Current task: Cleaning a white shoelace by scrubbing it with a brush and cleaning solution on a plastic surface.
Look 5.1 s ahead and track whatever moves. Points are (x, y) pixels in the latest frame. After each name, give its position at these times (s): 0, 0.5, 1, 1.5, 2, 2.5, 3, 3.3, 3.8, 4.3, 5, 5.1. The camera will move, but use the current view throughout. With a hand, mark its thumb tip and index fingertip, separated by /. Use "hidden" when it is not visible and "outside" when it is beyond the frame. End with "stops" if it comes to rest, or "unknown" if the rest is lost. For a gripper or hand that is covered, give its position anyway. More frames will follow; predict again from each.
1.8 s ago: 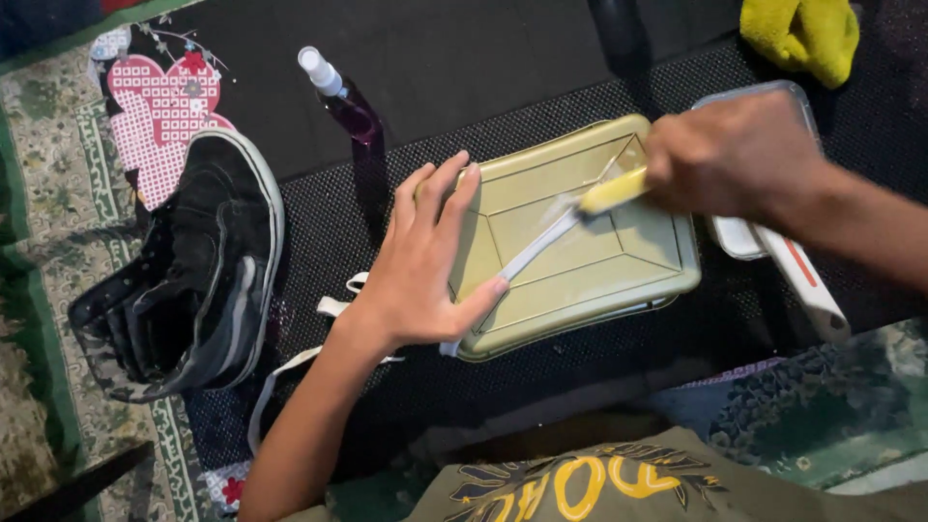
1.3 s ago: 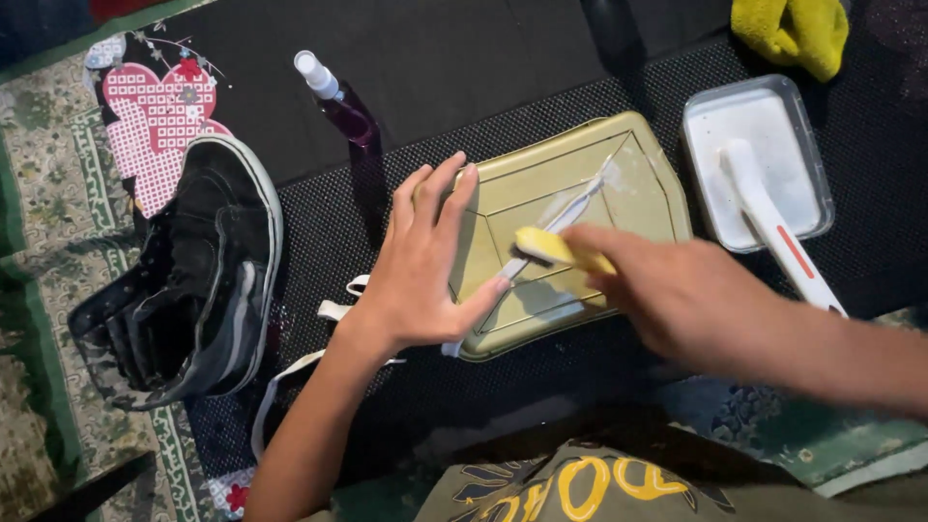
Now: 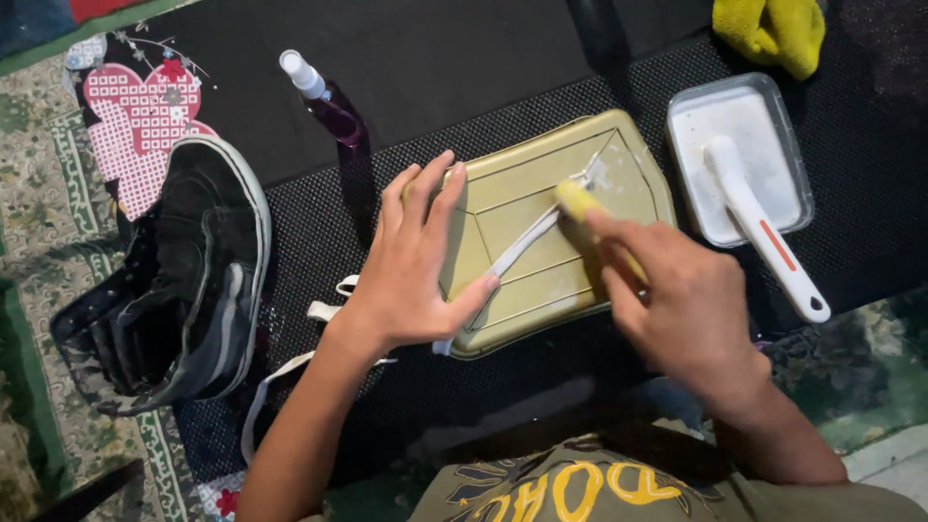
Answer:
small yellow scrub brush: (592, 218) (524, 248) (580, 213) (568, 238) (578, 226) (582, 209) (553, 233) (563, 218) (575, 208) (580, 189) (537, 240) (539, 236)
right hand: (616, 268)/(594, 218) (567, 297)/(532, 256) (607, 268)/(585, 222) (606, 293)/(573, 239) (602, 260)/(597, 226) (653, 251)/(629, 212) (568, 206)/(607, 209) (586, 183)/(613, 192) (607, 182)/(625, 178) (600, 138)/(646, 153) (546, 200)/(580, 206) (562, 213)/(581, 209)

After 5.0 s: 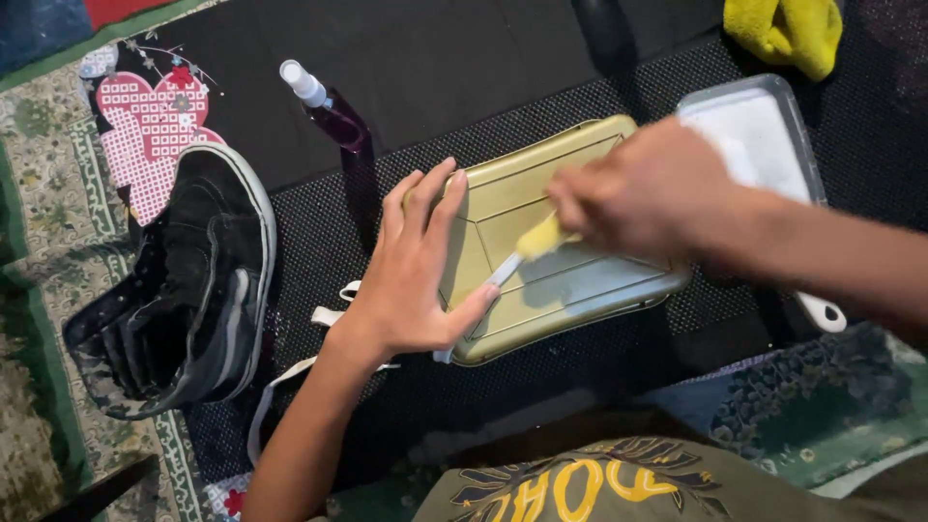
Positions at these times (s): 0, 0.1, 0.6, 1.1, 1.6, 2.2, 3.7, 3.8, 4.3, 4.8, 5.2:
small yellow scrub brush: (544, 236) (546, 233) (523, 260) (519, 257) (564, 217) (524, 262) (591, 199) (560, 220) (595, 194) (589, 202) (535, 245)
right hand: (553, 196)/(588, 202) (569, 209)/(589, 204) (528, 218)/(575, 227) (531, 221)/(561, 219) (591, 196)/(612, 191) (537, 226)/(570, 227) (608, 155)/(664, 166) (591, 202)/(595, 194) (614, 147)/(663, 157) (603, 171)/(653, 178) (542, 211)/(569, 208)

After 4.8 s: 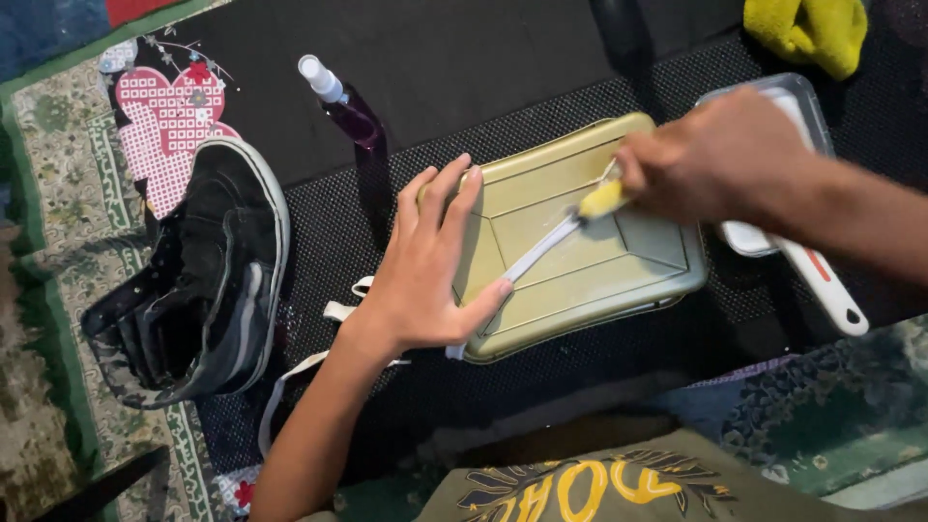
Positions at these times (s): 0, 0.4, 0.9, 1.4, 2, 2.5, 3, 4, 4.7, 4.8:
small yellow scrub brush: (603, 199) (548, 241) (529, 263) (533, 259) (524, 262) (548, 241) (573, 211) (603, 193) (554, 228) (526, 256)
right hand: (619, 167)/(670, 174) (556, 207)/(583, 205) (535, 226)/(581, 233) (543, 221)/(589, 225) (528, 225)/(580, 230) (577, 229)/(586, 221) (605, 196)/(615, 188) (631, 153)/(680, 162) (602, 219)/(592, 210) (532, 218)/(578, 223)

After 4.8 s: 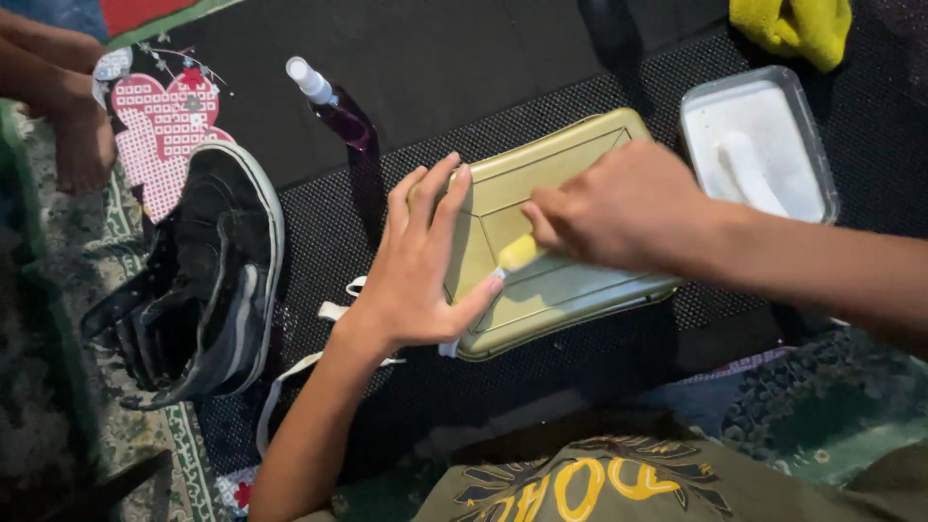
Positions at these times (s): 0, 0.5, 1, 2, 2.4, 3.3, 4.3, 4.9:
small yellow scrub brush: (521, 252) (590, 152) (582, 190) (619, 172) (653, 132) (559, 227) (550, 227) (558, 225)
right hand: (525, 214)/(572, 218) (607, 147)/(637, 152) (607, 202)/(590, 176) (641, 192)/(615, 154) (684, 140)/(643, 124) (563, 192)/(602, 199) (558, 188)/(597, 201) (566, 179)/(603, 190)

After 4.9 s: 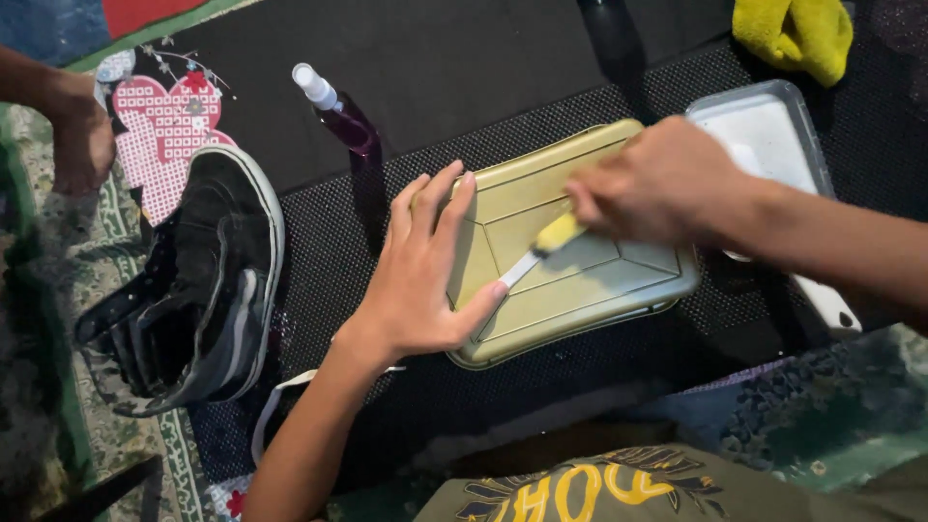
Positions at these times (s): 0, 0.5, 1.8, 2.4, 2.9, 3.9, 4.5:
small yellow scrub brush: (560, 232) (542, 253) (791, 146) (890, 91) (858, 133) (526, 260) (535, 257)
right hand: (569, 187)/(606, 198) (546, 217)/(593, 230) (842, 120)/(852, 173) outside (909, 103)/(911, 188) (530, 220)/(576, 225) (543, 213)/(589, 221)

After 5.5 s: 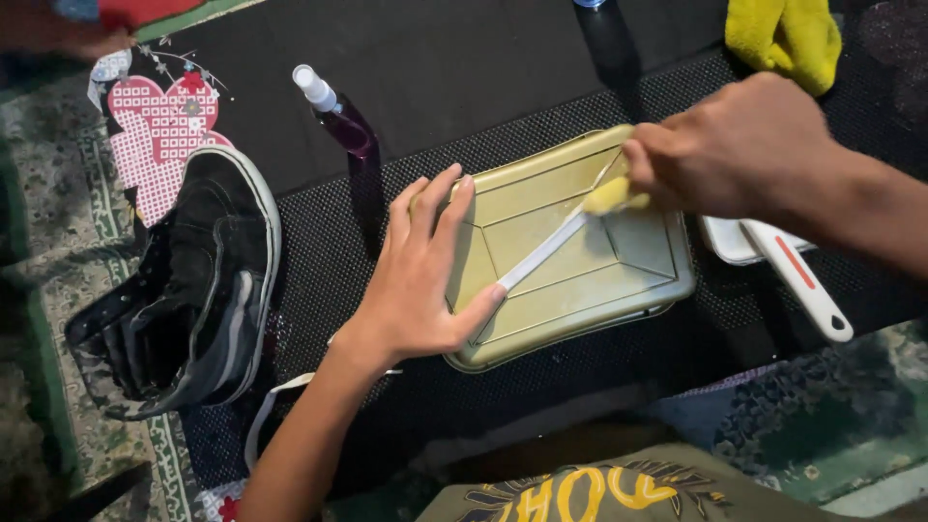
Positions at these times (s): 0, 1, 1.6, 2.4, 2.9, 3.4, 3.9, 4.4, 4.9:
small yellow scrub brush: (609, 194) (572, 238) (587, 224) (601, 199) (610, 192) (581, 216) (556, 240) (575, 214) (627, 179)
right hand: (631, 151)/(683, 165) (585, 199)/(625, 202) (604, 185)/(639, 193) (624, 149)/(679, 166) (621, 146)/(670, 155) (591, 174)/(638, 183) (572, 205)/(607, 210) (608, 179)/(618, 184) (653, 128)/(701, 147)

